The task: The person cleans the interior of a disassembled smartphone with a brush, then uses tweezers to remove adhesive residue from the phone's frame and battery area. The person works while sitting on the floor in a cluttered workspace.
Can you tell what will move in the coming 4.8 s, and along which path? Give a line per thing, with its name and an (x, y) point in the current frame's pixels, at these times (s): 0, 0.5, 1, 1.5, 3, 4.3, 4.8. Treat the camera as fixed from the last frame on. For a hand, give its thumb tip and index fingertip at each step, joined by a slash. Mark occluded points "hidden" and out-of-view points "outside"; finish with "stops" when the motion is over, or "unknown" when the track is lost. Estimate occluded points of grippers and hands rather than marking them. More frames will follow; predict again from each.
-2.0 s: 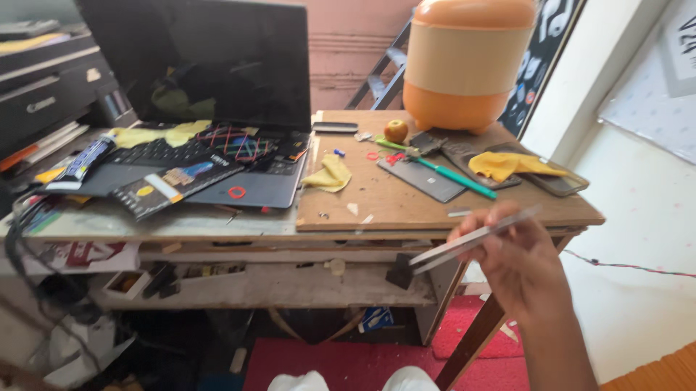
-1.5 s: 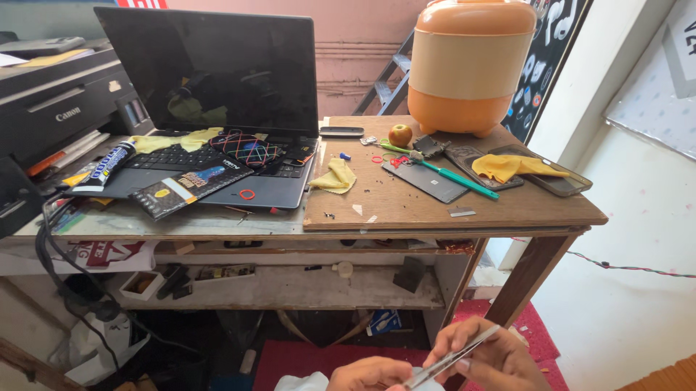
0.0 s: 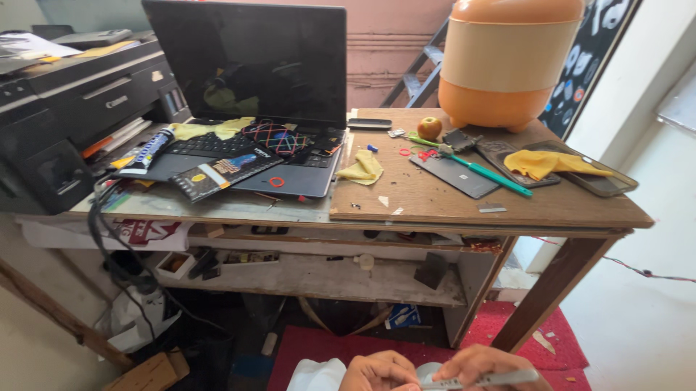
metal tweezers: (478, 380) (484, 365) (489, 349) (513, 374) outside outside outside
left hand: (425, 384)/(427, 376) (416, 387)/(426, 384) (382, 359)/(392, 352) outside/(432, 388) outside outside outside
right hand: (483, 385)/(467, 386) (461, 370)/(455, 371) (484, 358)/(487, 351) (510, 378)/(513, 375) outside outside outside

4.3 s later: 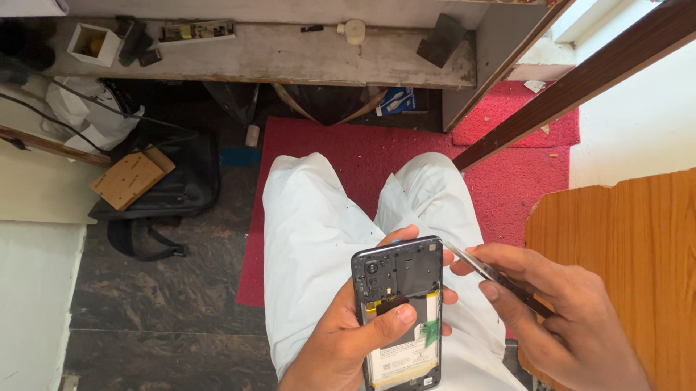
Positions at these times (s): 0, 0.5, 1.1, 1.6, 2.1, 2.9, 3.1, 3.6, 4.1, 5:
metal tweezers: (502, 281) (527, 286) (537, 299) (530, 293) (522, 282) (539, 285) (536, 288) (542, 287) (547, 293) (560, 277)
smartphone with back cover removed: (399, 315) (411, 333) (421, 332) (426, 330) (427, 332) (432, 329) (433, 329) (438, 331) (439, 332) (447, 334)
left hand: (408, 309)/(415, 236) (425, 329)/(438, 252) (436, 331)/(451, 251) (436, 310)/(460, 248) (437, 310)/(458, 252) (444, 307)/(467, 249) (444, 308)/(466, 250) (449, 314)/(475, 259) (449, 316)/(477, 260) (466, 312)/(488, 265)
right hand: (493, 293)/(478, 258) (518, 305)/(490, 262) (522, 308)/(506, 274) (518, 299)/(497, 262) (519, 294)/(498, 271) (533, 294)/(507, 270) (524, 295)/(505, 272) (537, 298)/(517, 285) (525, 295)/(517, 281) (527, 275)/(509, 257)

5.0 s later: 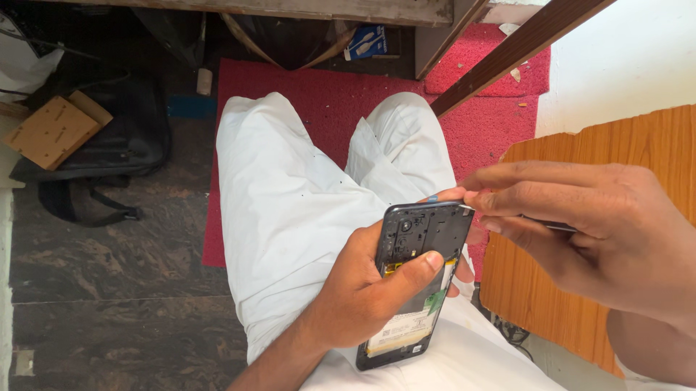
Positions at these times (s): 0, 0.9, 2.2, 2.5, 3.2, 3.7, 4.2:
metal tweezers: (533, 220) (513, 213) (501, 231) (496, 232) (501, 227) (493, 224) (509, 227)
left hand: (435, 261)/(459, 211) (446, 257)/(458, 247) (445, 260)/(459, 241) (441, 260)/(456, 244) (445, 262)/(457, 246) (454, 261)/(465, 247) (452, 263)/(471, 247)
right hand: (499, 220)/(482, 202) (485, 214)/(466, 193) (475, 223)/(471, 218) (467, 225)/(470, 220) (474, 226)/(476, 216) (465, 223)/(484, 221) (490, 233)/(495, 221)

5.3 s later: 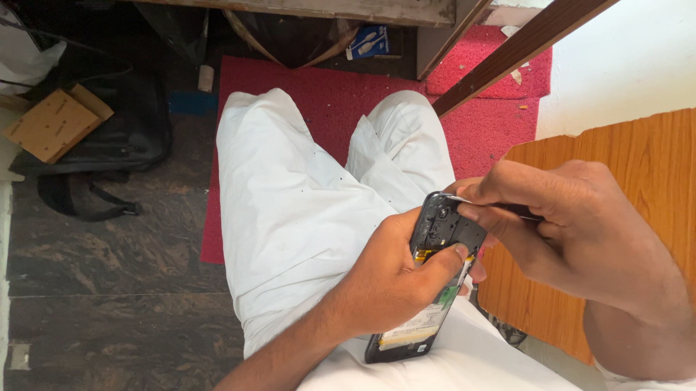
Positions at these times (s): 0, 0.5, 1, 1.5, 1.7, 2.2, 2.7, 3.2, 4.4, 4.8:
metal tweezers: (506, 210) (522, 205) (505, 209) (490, 213) (482, 226) (489, 206) (515, 205) (470, 192) (416, 292) (409, 297)
smartphone with back cover removed: (424, 279) (434, 280) (445, 288) (452, 284) (453, 287) (451, 270) (437, 257) (429, 248) (325, 188) (310, 193)
left hand: (465, 253)/(481, 239) (473, 257)/(494, 233) (485, 262)/(503, 256) (495, 260)/(512, 248) (494, 263)/(512, 256) (495, 259)/(512, 230) (404, 175)/(489, 183) (395, 184)/(456, 158) (212, 174)/(271, 96) (193, 197)/(250, 102)
right hand: (476, 211)/(488, 211) (492, 217)/(488, 215) (514, 217)/(500, 210) (535, 208)/(502, 204) (536, 213)/(487, 209) (513, 206)/(493, 195) (479, 207)/(480, 187) (439, 195)/(446, 191) (386, 291)/(383, 270) (373, 290)/(379, 271)

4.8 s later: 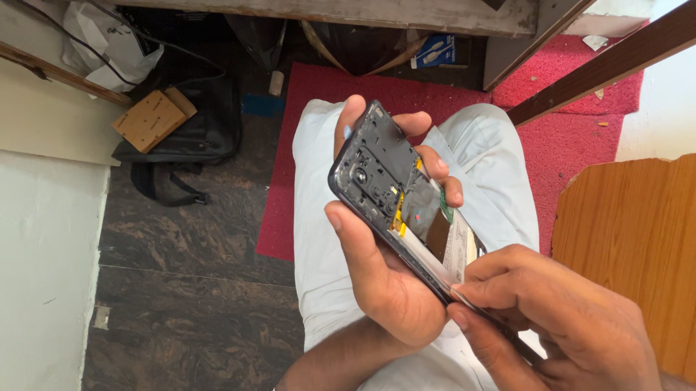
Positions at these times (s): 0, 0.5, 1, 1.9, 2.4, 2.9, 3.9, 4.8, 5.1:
metal tweezers: (500, 327) (501, 330) (513, 338) (487, 292) (556, 241) (572, 242) (559, 278) (564, 295) (563, 294)
smartphone with back cover removed: (415, 213) (418, 217) (435, 214) (430, 218) (407, 220) (411, 216) (406, 221) (409, 230) (411, 229)
left hand: (315, 208)/(361, 121) (324, 219)/(371, 123) (333, 195)/(395, 118) (352, 241)/(376, 126) (326, 164)/(383, 110) (325, 160)/(395, 114) (320, 153)/(390, 117) (322, 165)/(395, 139) (326, 166)/(396, 139)
right hand: (458, 313)/(468, 296) (452, 316)/(467, 303) (473, 327)/(469, 303) (463, 297)/(470, 286) (512, 232)/(511, 229) (531, 249)/(531, 247) (501, 310)/(512, 289) (485, 306)/(513, 305) (487, 308)/(515, 304)

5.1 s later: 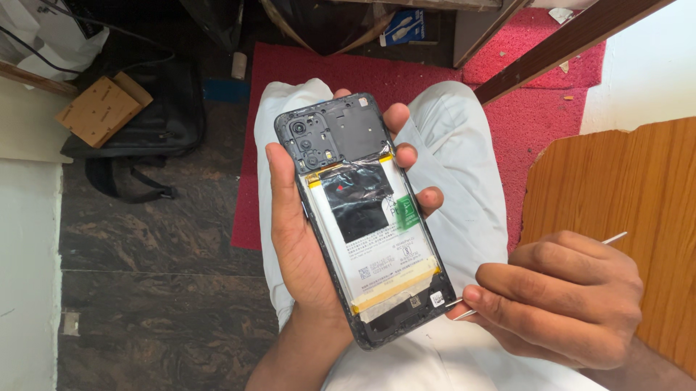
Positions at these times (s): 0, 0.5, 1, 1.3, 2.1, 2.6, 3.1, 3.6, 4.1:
metal tweezers: (522, 278) (522, 275) (478, 283) (465, 281) (446, 274) (480, 277) (505, 243) (527, 144) (554, 190)
smartphone with back cover removed: (364, 219) (359, 217) (343, 209) (329, 209) (317, 206) (321, 204) (329, 198) (430, 269) (454, 272)
left hand: (267, 155)/(342, 121) (256, 154)/(335, 116) (228, 157)/(309, 104) (214, 163)/(291, 107) (206, 168)/(280, 110) (210, 170)/(280, 114) (205, 169)/(278, 84) (375, 245)/(442, 177) (450, 235)/(471, 168)
right hand: (448, 297)/(475, 291) (444, 303)/(467, 285) (462, 290)/(482, 270) (457, 288)/(473, 267) (446, 277)/(459, 266) (449, 287)/(450, 266) (448, 252)/(430, 253) (470, 187)/(477, 199) (539, 200)/(536, 170)

